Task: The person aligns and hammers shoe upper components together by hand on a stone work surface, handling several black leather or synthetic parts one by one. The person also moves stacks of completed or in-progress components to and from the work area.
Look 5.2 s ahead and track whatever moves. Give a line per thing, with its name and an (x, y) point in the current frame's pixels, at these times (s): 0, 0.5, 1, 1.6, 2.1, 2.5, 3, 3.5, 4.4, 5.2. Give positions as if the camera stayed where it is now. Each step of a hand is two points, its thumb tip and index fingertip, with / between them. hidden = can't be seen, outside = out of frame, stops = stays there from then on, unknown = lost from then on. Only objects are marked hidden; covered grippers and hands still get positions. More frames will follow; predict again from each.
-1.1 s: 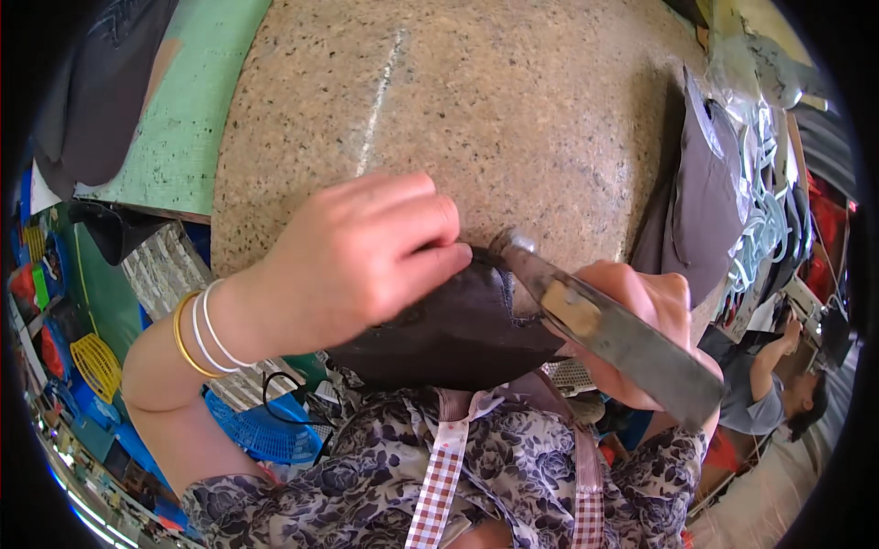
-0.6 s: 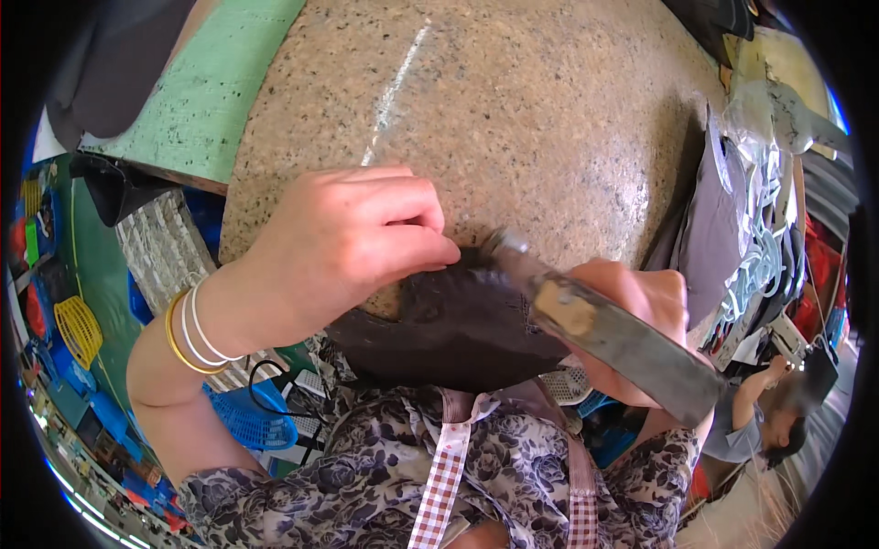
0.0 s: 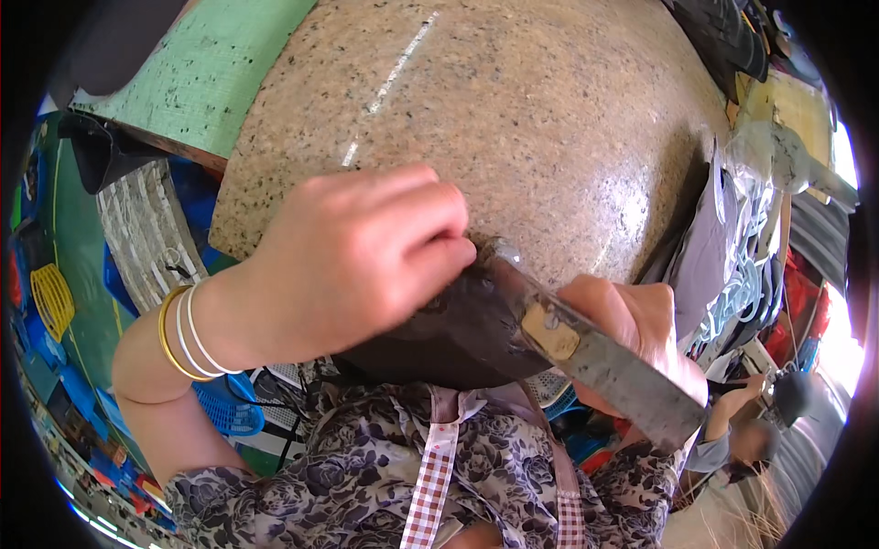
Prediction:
metal hammer: (588, 350) (593, 339) (583, 318) (594, 317) (768, 288) outside outside (612, 387) (586, 359) (610, 350)
dark leather shoe upper: (446, 340) (461, 341) (473, 339) (483, 335) (692, 272) stops
dark leather shoe upper: hidden outside outside outside outside hidden (821, 177) (462, 344) (455, 332) (458, 324)
left hand: (442, 250)/(443, 234) (419, 271)/(434, 250) (417, 308)/(435, 268) (458, 323)/(457, 318) (630, 18)/outside unknown
right hand: (540, 335)/(562, 313) (527, 333)/(557, 305) (534, 330)/(550, 304) (570, 321)/(578, 269) (744, 285)/(754, 263) outside outside (577, 388)/(593, 374) (541, 351)/(563, 329) (550, 334)/(574, 317)

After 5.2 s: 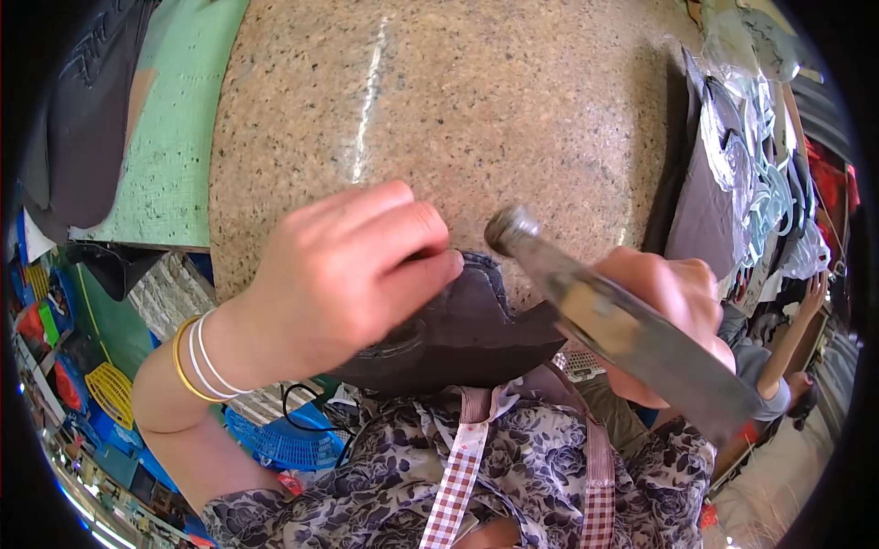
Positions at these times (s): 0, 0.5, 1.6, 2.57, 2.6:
metal hammer: (614, 327) (578, 318) (561, 321) (529, 341) (529, 338)
left hand: (417, 285)/(435, 253) (401, 288)/(417, 267) (386, 287)/(386, 272) (392, 330)/(382, 296) (396, 331)/(387, 297)
right hand: (545, 324)/(564, 301) (535, 321)/(541, 293) (510, 326)/(520, 292) (489, 340)/(488, 313) (488, 338)/(489, 313)

